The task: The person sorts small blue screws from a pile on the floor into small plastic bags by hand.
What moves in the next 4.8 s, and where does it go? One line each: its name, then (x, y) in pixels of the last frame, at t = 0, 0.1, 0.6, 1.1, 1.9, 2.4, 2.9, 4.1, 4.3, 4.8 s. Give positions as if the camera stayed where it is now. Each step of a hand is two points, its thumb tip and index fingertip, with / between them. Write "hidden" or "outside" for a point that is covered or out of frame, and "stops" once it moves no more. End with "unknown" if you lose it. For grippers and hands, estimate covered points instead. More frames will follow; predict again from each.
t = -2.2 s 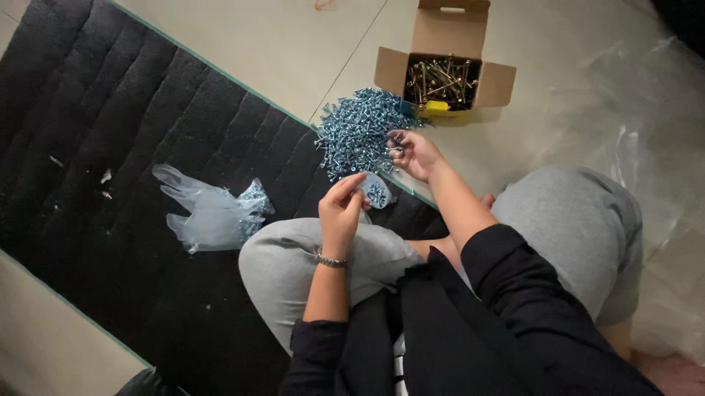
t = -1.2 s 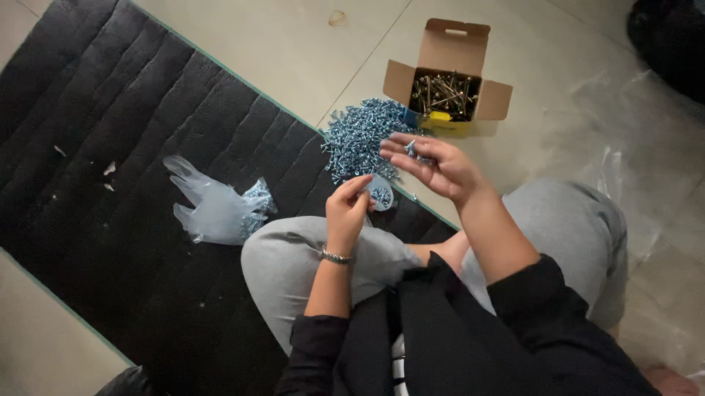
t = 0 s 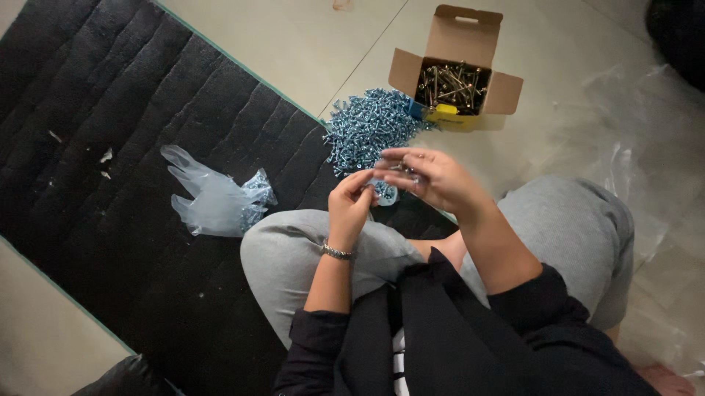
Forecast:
handful of small blue screws: (408, 171) (408, 166) (395, 168) (387, 178) (410, 168) hidden hidden hidden hidden hidden
right hand: (404, 161)/(383, 151) (411, 160)/(386, 147) (399, 165)/(384, 154) (392, 177)/(378, 168) (413, 174)/(387, 145) (399, 185)/(369, 164) (394, 171)/(382, 147) (398, 173)/(385, 173) (393, 185)/(380, 177) (401, 165)/(394, 154)

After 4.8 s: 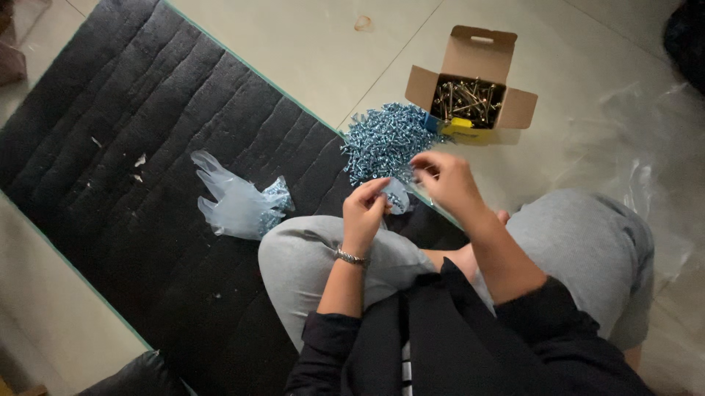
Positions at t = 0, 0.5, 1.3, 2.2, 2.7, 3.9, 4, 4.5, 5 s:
handful of small blue screws: hidden hidden hidden hidden hidden hidden hidden (428, 149) (439, 170)
right hand: (415, 174)/(409, 164) (431, 197)/(429, 195) (515, 204)/(515, 209) (431, 187)/(432, 192) (407, 185)/(409, 179) (400, 179)/(413, 171) (402, 179)/(412, 171) (435, 136)/(425, 130) (448, 174)/(427, 150)

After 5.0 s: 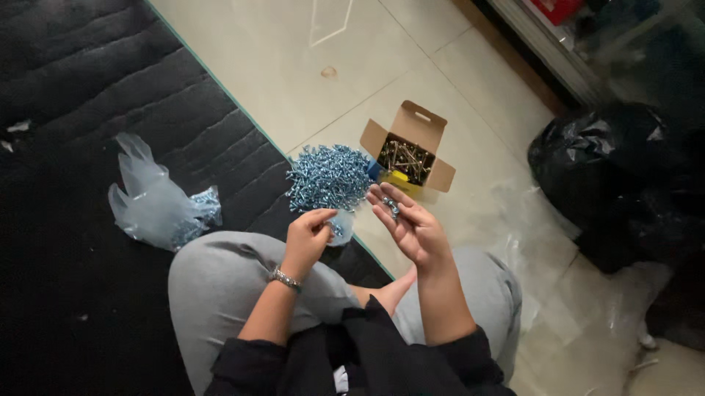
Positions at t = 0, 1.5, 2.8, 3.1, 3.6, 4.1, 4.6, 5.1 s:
small clear plastic bag: (339, 229) (341, 232) (350, 224) (353, 222) (348, 222) (345, 227) (340, 230) (340, 221)
right hand: (399, 210)/(384, 186) (354, 226)/(334, 212) (354, 201)/(353, 198) (369, 187)/(370, 182) (361, 219)/(384, 208) (354, 229)/(356, 230) (359, 229)/(361, 233) (391, 183)/(369, 174)

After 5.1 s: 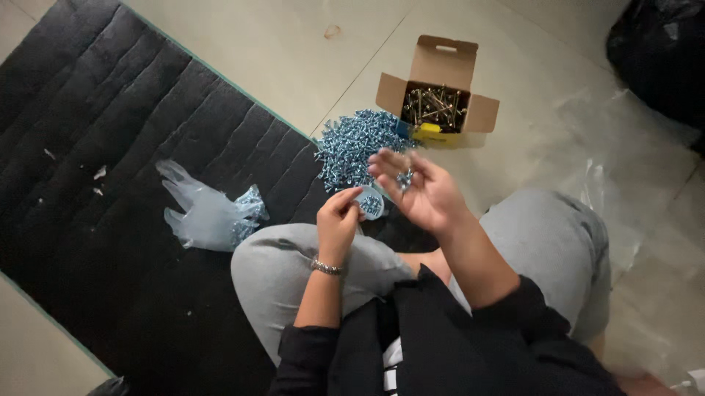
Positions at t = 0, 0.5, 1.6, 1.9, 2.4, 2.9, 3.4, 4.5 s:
small clear plastic bag: (370, 202) (372, 205) (372, 198) (368, 192) (371, 201) (283, 220) (156, 289) (202, 251)
left hand: (355, 205)/(360, 188) (359, 201)/(361, 184) (358, 199)/(360, 181) (334, 185)/(336, 173) (369, 223)/(357, 182) (317, 226)/(315, 210) (195, 278)/(176, 283) (172, 241)/(182, 236)
right hand: (411, 153)/(384, 150) (392, 176)/(368, 152) (378, 210)/(366, 187) (386, 205)/(383, 205) (388, 207)/(380, 207) (435, 193)/(421, 180) (519, 168)/(522, 161) (504, 167)/(501, 168)

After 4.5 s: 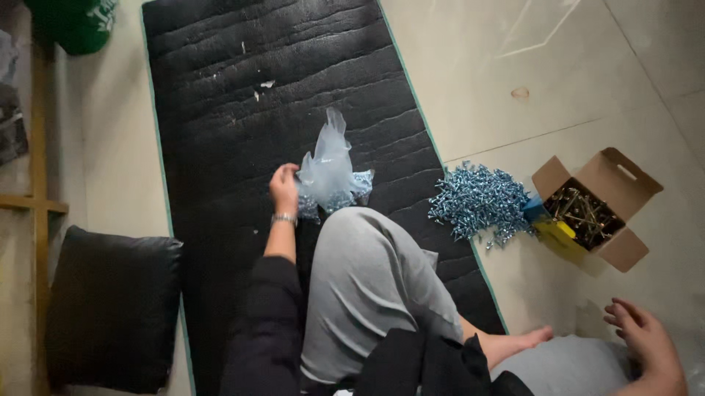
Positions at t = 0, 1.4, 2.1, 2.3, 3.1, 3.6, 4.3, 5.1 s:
small clear plastic bag: hidden outside (498, 256) (484, 259) (493, 262) (492, 277) (500, 273) (493, 266)
left hand: (289, 168)/(297, 170) (496, 258)/(503, 254) (509, 267)/(529, 256) (488, 255)/(489, 251) (486, 248)/(497, 242) (495, 255)/(495, 253) (503, 266)/(511, 257) (504, 271)/(509, 254)
right hand: (617, 305)/(610, 302) outside (520, 257)/(502, 252) (533, 261)/(523, 269) (516, 240)/(531, 218) (507, 233)/(509, 226) (530, 250)/(543, 245) (521, 262)/(523, 256)

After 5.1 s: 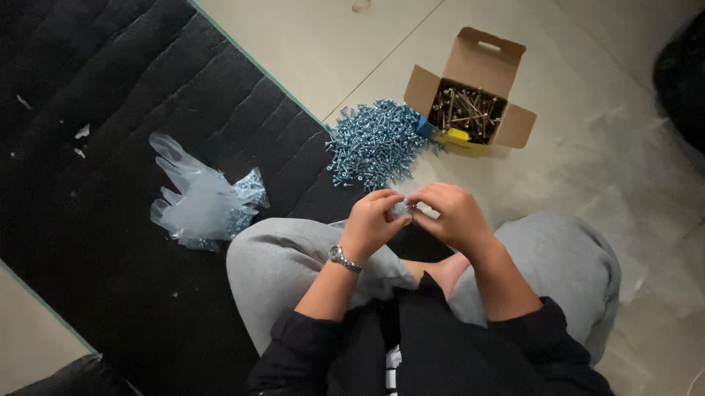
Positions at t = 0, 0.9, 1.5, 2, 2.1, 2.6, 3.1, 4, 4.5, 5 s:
small clear plastic bag: (405, 208) (394, 212) (394, 202) (398, 204) (398, 204) (397, 197) (396, 212) (394, 206) (392, 200) (388, 199)
left hand: (406, 218)/(403, 199) (386, 198)/(384, 192) (392, 205)/(393, 198) (399, 204)/(399, 198) (396, 209)/(398, 197) (395, 205)/(394, 185) (391, 202)/(395, 197) (390, 204)/(395, 197) (387, 195)/(388, 189) (377, 195)/(372, 193)
right hand: (409, 210)/(407, 205) (408, 180)/(412, 176) (411, 167)/(407, 166) (416, 212)/(416, 190) (413, 215)/(411, 192) (429, 199)/(417, 170) (415, 168)/(418, 147) (420, 174)/(418, 171) (417, 189)/(402, 181) (419, 168)/(420, 161)

